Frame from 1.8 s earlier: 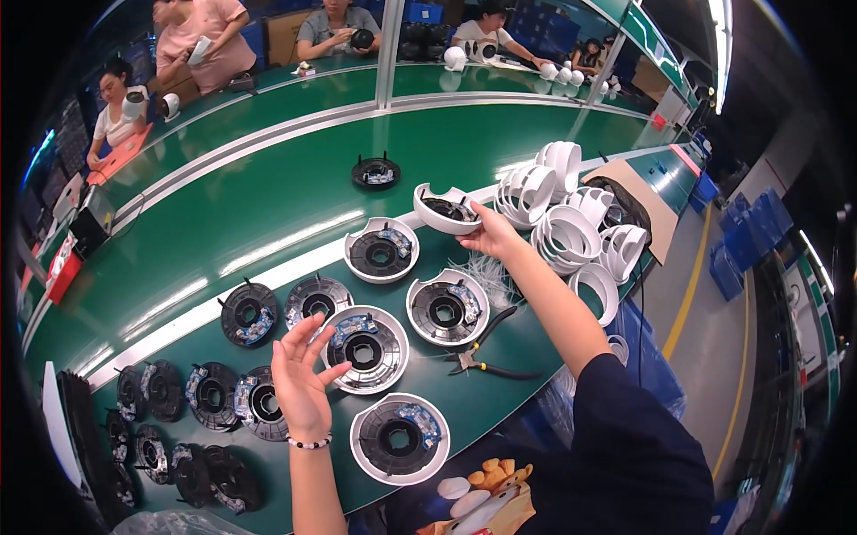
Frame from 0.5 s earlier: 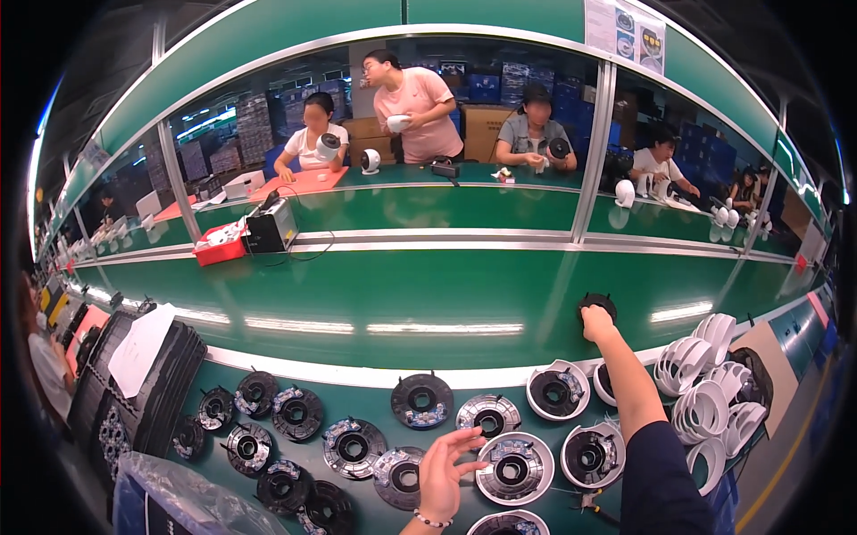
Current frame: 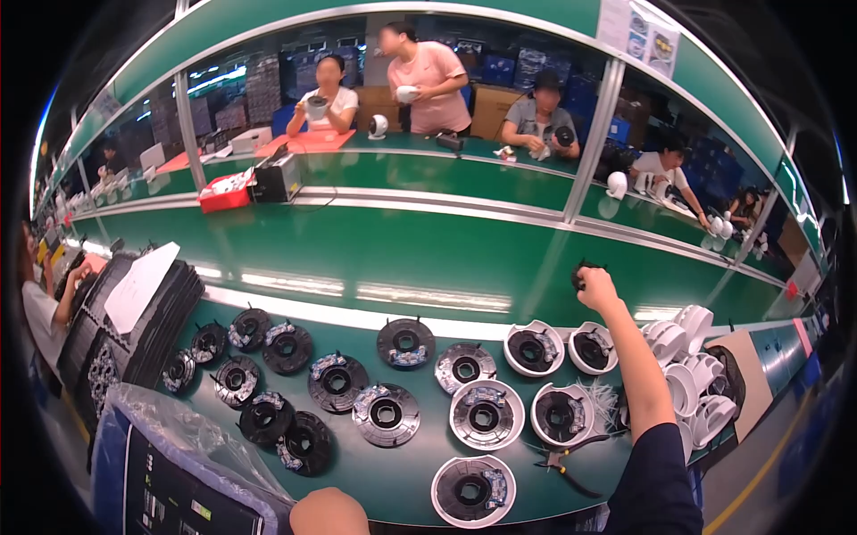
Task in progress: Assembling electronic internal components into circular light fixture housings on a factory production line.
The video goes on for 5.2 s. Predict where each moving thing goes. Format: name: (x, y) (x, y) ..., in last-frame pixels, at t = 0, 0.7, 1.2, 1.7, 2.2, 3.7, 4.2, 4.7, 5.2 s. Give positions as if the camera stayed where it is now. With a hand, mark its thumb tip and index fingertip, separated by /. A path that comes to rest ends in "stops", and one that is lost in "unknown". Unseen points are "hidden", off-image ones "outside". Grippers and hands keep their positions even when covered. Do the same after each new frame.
black disc with circuit board: (588, 278) (508, 380) (441, 412) (418, 397) (388, 391) (410, 404) (414, 400) (424, 410) (432, 412)
white ring housing shell: (716, 417) (716, 417) (716, 417) (716, 417) (716, 417) (611, 469) (577, 469) (573, 483) (489, 418)
left hand: outside (442, 363)/(481, 331) (405, 367)/(462, 358) (380, 368)/(425, 350) (371, 378)/(404, 350) (368, 379)/(422, 359) (373, 375)/(425, 355) (379, 386)/(435, 368) (398, 391)/(445, 373)
right hand: (583, 291)/(581, 279) (536, 419)/(520, 418) (497, 440)/(462, 438) (631, 410)/(631, 398) (723, 429)/(730, 421) (589, 492)/(603, 498) (567, 478)/(585, 461) (563, 519)/(581, 459) (497, 474)/(512, 381)

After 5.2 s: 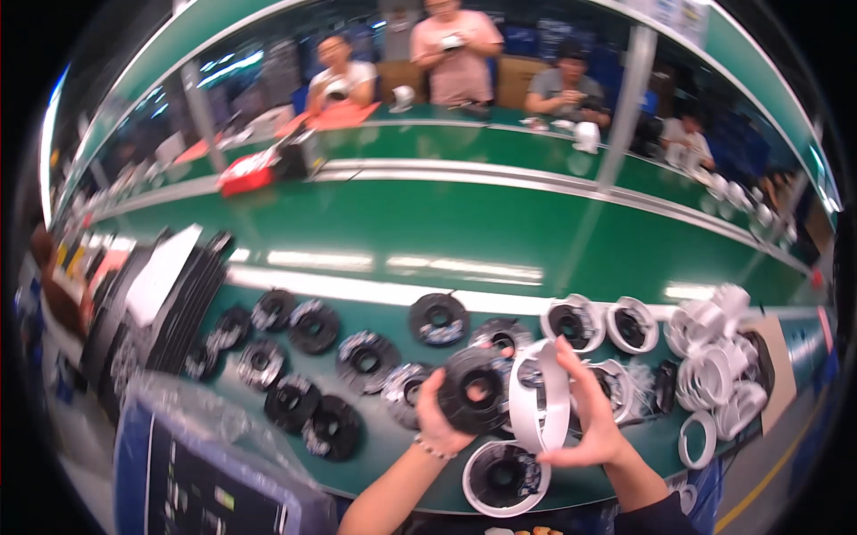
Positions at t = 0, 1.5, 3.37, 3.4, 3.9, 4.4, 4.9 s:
black disc with circuit board: (477, 389) (474, 378) (476, 372) (474, 372) (486, 380) (488, 368) (468, 374)
white ring housing shell: (538, 399) (498, 369) (478, 371) (476, 370) (489, 378) (491, 366) (466, 374)
left hand: (442, 365)/(493, 347) (431, 382)/(450, 335) (434, 353)/(478, 335) (428, 352)/(478, 334) (444, 349)/(493, 337) (444, 347)/(476, 332) (403, 350)/(457, 331)
right hand: (541, 461)/(566, 359) (490, 406)/(515, 318) (478, 428)/(477, 329) (478, 428)/(476, 326) (494, 436)/(484, 332) (477, 412)/(495, 323) (459, 419)/(475, 328)

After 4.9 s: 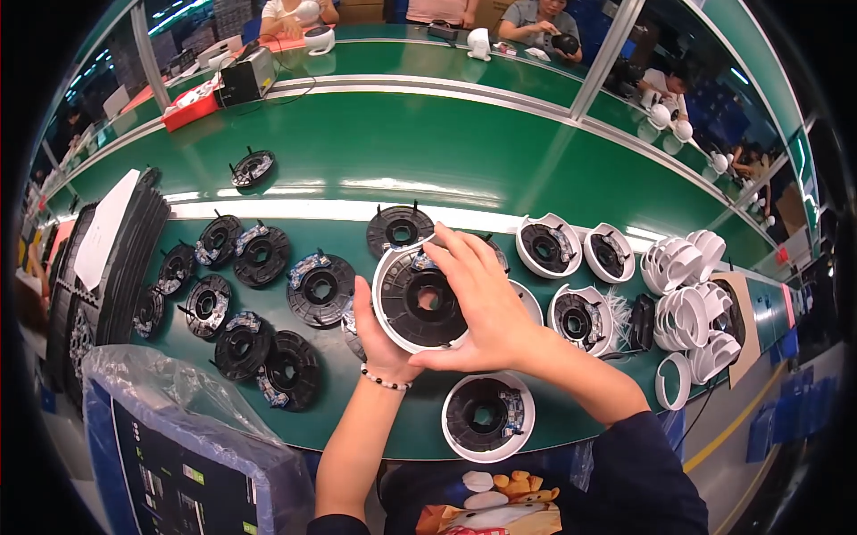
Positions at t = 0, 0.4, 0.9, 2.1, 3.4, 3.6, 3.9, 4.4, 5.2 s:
black disc with circuit board: (427, 300) (427, 303) (423, 300) (437, 318) (347, 465) outside hidden outside hidden
white ring housing shell: (424, 300) (425, 303) (420, 301) (436, 321) (347, 465) outside hidden outside hidden
left hand: (349, 277)/(410, 251) (346, 281)/(413, 254) (360, 276)/(408, 250) (366, 269)/(435, 258) (270, 452)/(291, 401) outside/(173, 525) unknown
right hand: (422, 354)/(433, 244) (427, 362)/(433, 247) (435, 357)/(424, 241) (472, 375)/(416, 267) (529, 386)/(538, 344) (540, 368)/(542, 335) (529, 357)/(522, 337) (536, 356)/(527, 339) (505, 398)/(511, 376)

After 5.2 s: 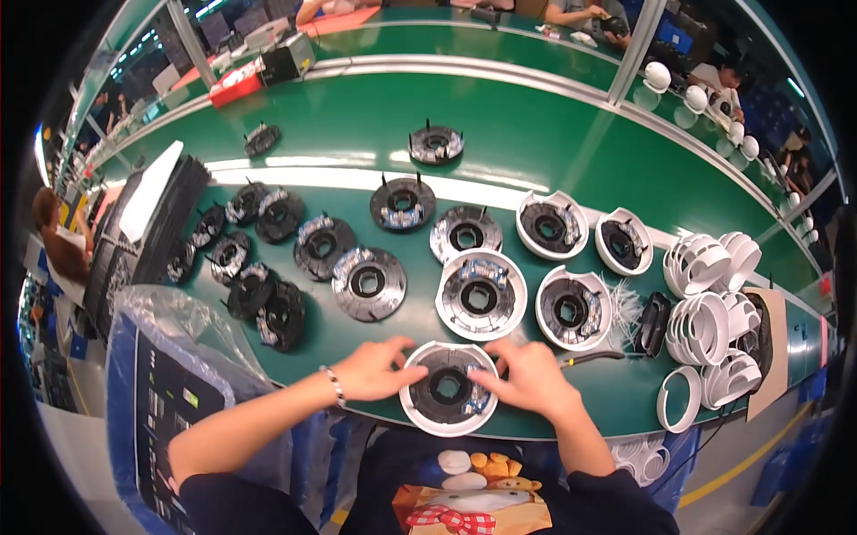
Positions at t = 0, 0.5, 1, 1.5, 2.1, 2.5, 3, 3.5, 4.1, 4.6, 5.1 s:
white round housing with black insert: (449, 388) (295, 401) (151, 502) (182, 531) hidden hidden hidden (179, 525) stops
white round housing with black insert: (481, 294) (481, 294) (481, 294) (481, 294) (481, 294) (472, 302) (482, 297) (225, 339) (135, 487) (147, 498) (137, 489)
left hand: (421, 375)/(411, 350) (260, 403)/(260, 365) (158, 516)/(156, 512) outside (172, 332)/(164, 304) (444, 297)/(409, 285) (452, 282)/(446, 278) (204, 328)/(214, 325) (151, 503)/(149, 496) (161, 512)/(158, 503) (136, 483)/(142, 475)
right hand: (476, 377)/(490, 357) (471, 399)/(469, 367) (481, 378)/(475, 360) (478, 382)/(473, 365) (503, 350)/(507, 342) (475, 361)/(486, 353) (474, 358)/(482, 349) (489, 365)/(487, 361) (479, 364)/(480, 365) (484, 361)/(482, 362) (474, 372)/(475, 373)

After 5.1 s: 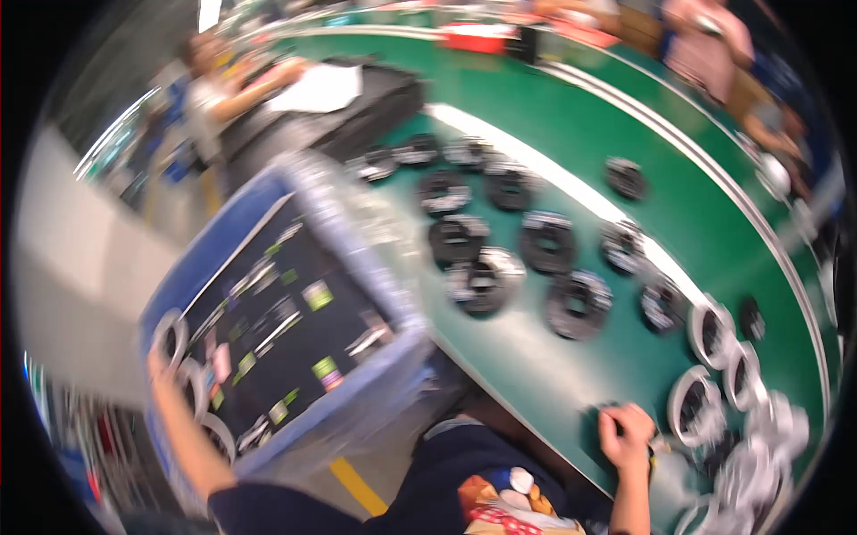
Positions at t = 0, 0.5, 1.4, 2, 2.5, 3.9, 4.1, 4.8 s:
white round housing with black insert: (711, 334) (711, 334) (711, 334) (711, 334) (711, 334) (693, 321) (690, 325) (719, 313)
white round housing with black insert: (696, 407) (696, 407) (696, 407) (696, 407) (696, 407) (667, 393) (670, 402) (686, 397)
black disc with circuit board: (751, 318) (751, 318) (765, 335) (774, 308) (670, 457) (601, 421) stops
black disc with circuit board: (625, 178) (625, 178) (656, 212) (683, 223) (611, 370) (611, 349) stops
left hand: (162, 331)/(174, 326) (344, 134)/(347, 80) (650, 225)/(652, 194) (665, 227)/(665, 220) (580, 375)/(593, 357) (688, 300)/(689, 276) (686, 306)/(683, 288) (717, 281)/(712, 277)
right hand: (603, 413)/(604, 414) (668, 402)/(675, 401) (745, 339)/(762, 332) (774, 313)/(777, 314) (655, 472)/(656, 453) (689, 386)/(696, 384) (692, 395)/(697, 395) (709, 396)/(704, 395)

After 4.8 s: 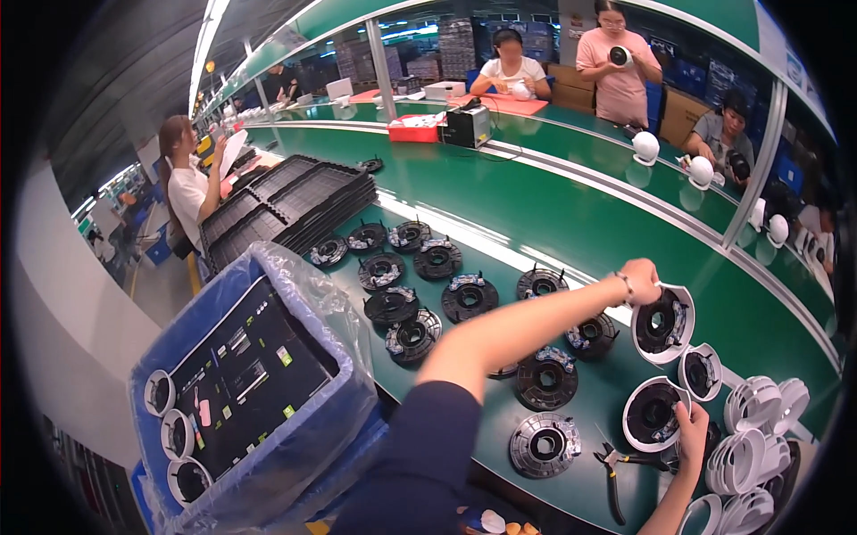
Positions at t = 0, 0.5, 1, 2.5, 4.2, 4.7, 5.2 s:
white round housing with black insert: (700, 372) (700, 372) (700, 372) (700, 372) (700, 372) (700, 373) (701, 351)
white round housing with black insert: (663, 324) (257, 300) (190, 362) (188, 357) hidden hidden hidden
white round housing with black insert: (656, 415) (672, 411) (677, 399) (597, 447) hidden hidden hidden
left hand: (655, 295)/(650, 294) (231, 298)/(247, 297) (178, 359)/(186, 360) (578, 447)/(588, 402) (330, 281)/(337, 250) (683, 368)/(671, 360) (674, 336)/(680, 331)
right hand: (678, 405)/(675, 406) (698, 405)/(688, 397) (698, 393)/(685, 382) (624, 429)/(618, 417) (684, 407)/(689, 402) (663, 401)/(687, 386) (678, 401)/(705, 383)

